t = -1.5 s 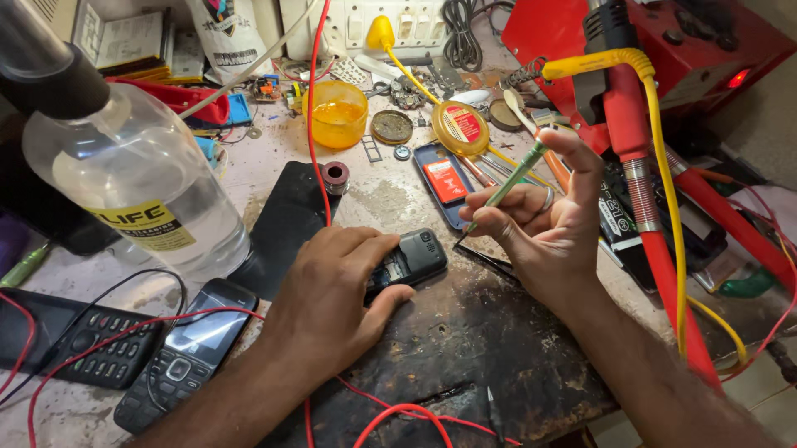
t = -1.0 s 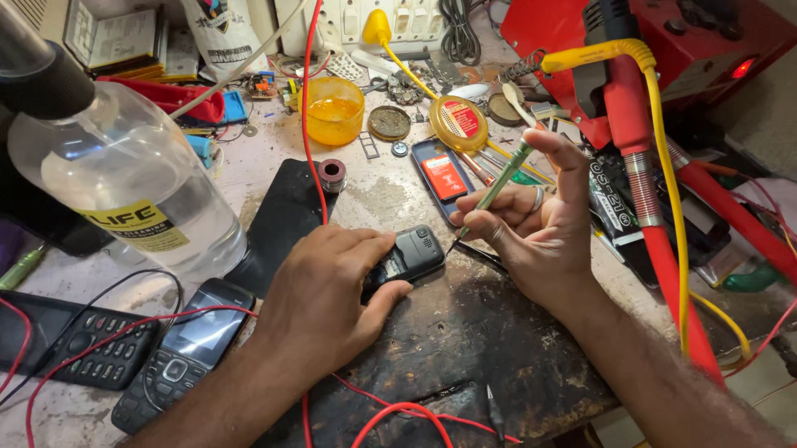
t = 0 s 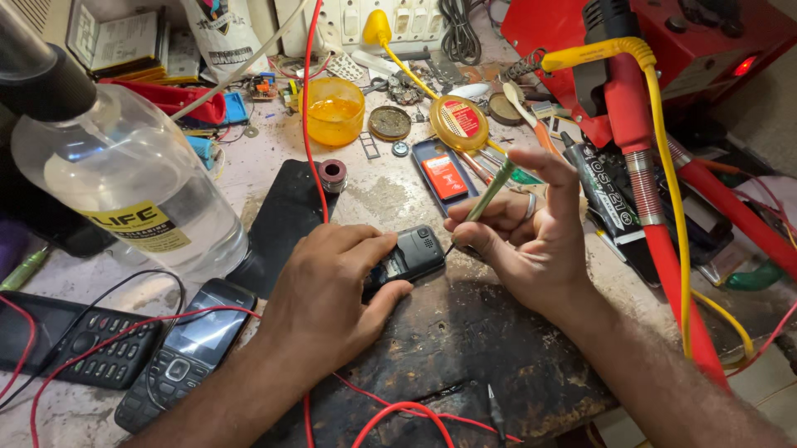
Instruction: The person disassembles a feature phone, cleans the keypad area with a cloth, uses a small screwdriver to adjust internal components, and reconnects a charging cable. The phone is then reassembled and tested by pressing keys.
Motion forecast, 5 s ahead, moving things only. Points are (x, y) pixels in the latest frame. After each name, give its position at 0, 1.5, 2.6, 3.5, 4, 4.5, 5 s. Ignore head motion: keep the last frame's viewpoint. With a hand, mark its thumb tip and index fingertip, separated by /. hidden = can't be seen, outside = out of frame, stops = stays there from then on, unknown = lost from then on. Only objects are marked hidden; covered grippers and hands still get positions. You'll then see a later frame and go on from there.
black feature phone with open back: (398, 259) (399, 264) (400, 264) (398, 269) (399, 268) (399, 271) (403, 306)
small green screwdriver: (484, 199) (483, 218) (473, 222) (536, 157) (504, 166) (519, 164) (479, 170)
left hand: (404, 292)/(392, 240) (404, 294)/(395, 243) (404, 293)/(395, 241) (406, 305)/(394, 247) (401, 320)/(365, 248) (385, 252)/(379, 207) (398, 272)/(408, 241)
right hand: (461, 233)/(510, 156) (456, 251)/(512, 187) (459, 249)/(491, 190) (506, 185)/(575, 127) (484, 193)/(532, 132) (489, 187)/(560, 118) (451, 207)/(533, 127)

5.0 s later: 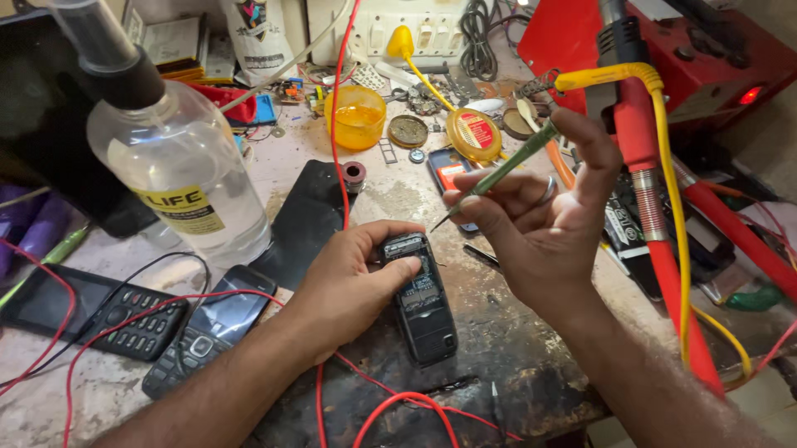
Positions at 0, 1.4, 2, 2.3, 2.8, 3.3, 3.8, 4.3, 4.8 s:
small green screwdriver: (501, 172) (487, 186) (481, 197) (480, 205) (464, 208) (470, 204) (455, 216) (465, 213) (471, 204)
left hand: (417, 265)/(428, 238) (421, 262)/(430, 236) (422, 263)/(431, 239) (416, 242)/(435, 243) (414, 241)/(425, 250) (415, 241)/(426, 249) (414, 241)/(423, 248) (417, 245)/(426, 250) (421, 246)/(437, 243)
right hand: (472, 205)/(553, 135) (462, 214)/(531, 139) (455, 224)/(520, 161) (450, 231)/(525, 171) (462, 221)/(496, 177) (446, 229)/(509, 169) (450, 235)/(489, 194) (451, 229)/(492, 179) (465, 210)/(507, 170)

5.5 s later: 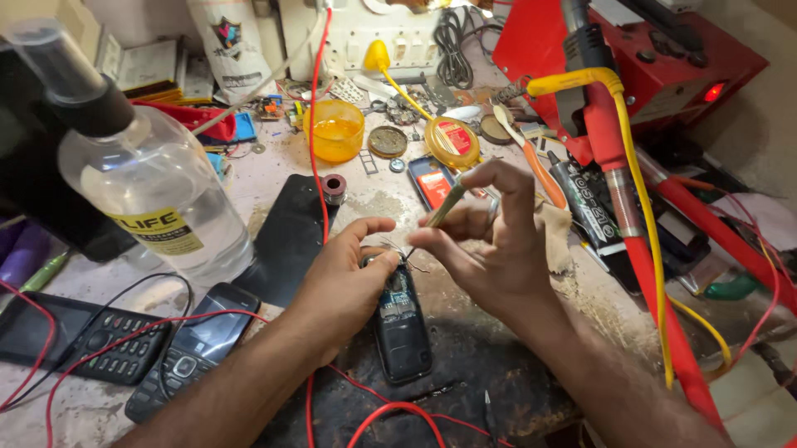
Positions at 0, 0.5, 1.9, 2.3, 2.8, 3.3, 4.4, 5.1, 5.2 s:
small green screwdriver: (441, 212) (438, 218) (431, 228) (502, 168) (483, 179) (468, 195) (466, 201) (472, 199) (472, 198)
left hand: (399, 259)/(398, 229) (397, 259)/(393, 213) (396, 257)/(388, 231) (401, 262)/(375, 240) (402, 275)/(387, 240) (404, 274)/(416, 256) (417, 276)/(413, 268) (421, 289)/(402, 239) (414, 283)/(392, 229)
right hand: (422, 240)/(469, 190) (429, 241)/(469, 192) (426, 246)/(467, 197) (487, 189)/(536, 135) (466, 201)/(507, 144) (464, 209)/(510, 142) (449, 223)/(513, 150) (452, 227)/(513, 154) (456, 223)/(518, 153)

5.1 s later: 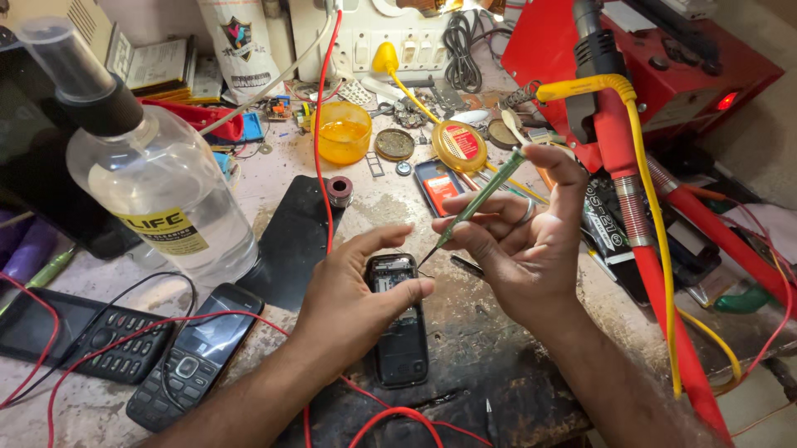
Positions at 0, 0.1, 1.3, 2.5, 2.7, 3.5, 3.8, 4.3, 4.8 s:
small green screwdriver: (477, 202) (478, 201) (434, 220) (414, 235) (413, 234) (421, 226) (419, 212) (421, 226) (414, 231)
left hand: (423, 291)/(405, 241) (417, 285)/(396, 230) (410, 286)/(381, 224) (409, 285)/(383, 226) (408, 286)/(383, 227) (409, 284)/(388, 227) stops
right hand: (456, 230)/(520, 157) (460, 226)/(525, 156) (417, 252)/(464, 190) (410, 264)/(441, 212) (401, 264)/(440, 207) (408, 249)/(443, 197) (408, 241)/(443, 189) (402, 256)/(441, 207) (398, 251)/(442, 203)

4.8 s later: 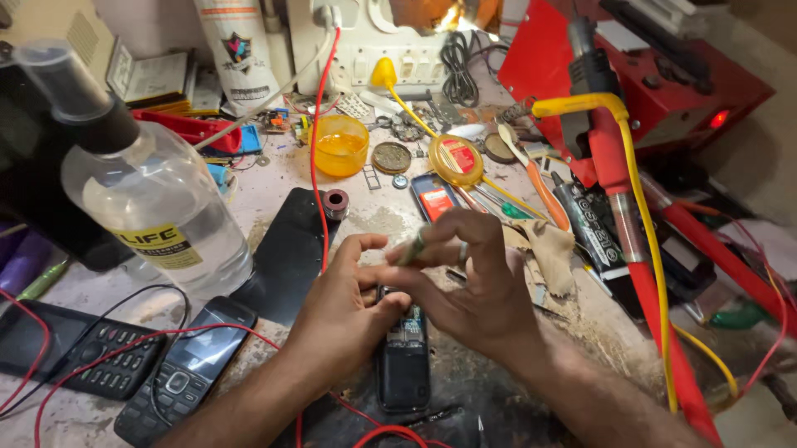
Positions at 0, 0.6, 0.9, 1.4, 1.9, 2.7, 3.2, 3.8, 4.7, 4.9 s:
black feature phone with open back: (402, 345) (399, 345) (402, 342) (402, 345) (402, 344) (402, 324) (391, 255) (381, 259) (370, 272) (367, 265)
small green screwdriver: (408, 253) (401, 253) (404, 254) (410, 251) (399, 259) (439, 204) (453, 207) (447, 236) (512, 205) (512, 209)
left hand: (403, 302)/(386, 247) (398, 300)/(382, 240) (406, 297)/(386, 241) (405, 300)/(387, 247) (406, 299)/(386, 248) (396, 280)/(370, 213) (365, 251)/(380, 240) (381, 266)/(380, 246) (368, 252)/(369, 241) (356, 255)/(353, 229)
right hand: (393, 272)/(436, 225) (388, 281)/(425, 228) (397, 274)/(430, 225) (402, 278)/(433, 231) (385, 276)/(426, 232) (437, 229)/(424, 195) (443, 223)/(438, 226) (420, 246)/(415, 232) (506, 209)/(509, 191) (445, 219)/(437, 213)

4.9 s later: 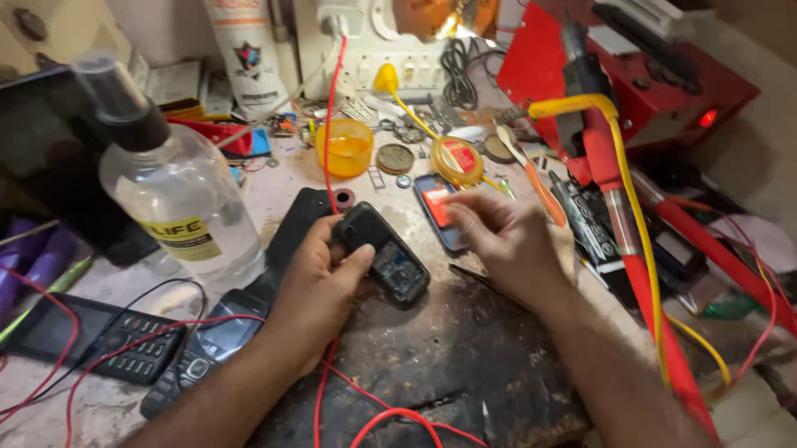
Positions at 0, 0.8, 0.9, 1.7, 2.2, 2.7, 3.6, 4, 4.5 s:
black feature phone with open back: (382, 254) (396, 237) (388, 242) (385, 252) (390, 241) (399, 276) stops
black multimeter probe: (488, 428) (488, 428) (488, 428) (500, 428) (459, 272) (463, 281) (458, 289) stops
left hand: (371, 244)/(369, 220) (385, 247)/(391, 211) (386, 252)/(385, 212) (378, 260)/(379, 216) (388, 275)/(359, 199) (426, 329)/(412, 258) (435, 331)/(423, 261) (431, 333)/(421, 264) (433, 328)/(420, 257)
right hand: (457, 211)/(448, 205) (427, 250)/(408, 229) (422, 260)/(408, 237) (496, 426)/(503, 409) (454, 291)/(446, 266) (454, 290)/(446, 274) (451, 288)/(446, 274) (446, 287)/(445, 275) (452, 292)/(441, 269)

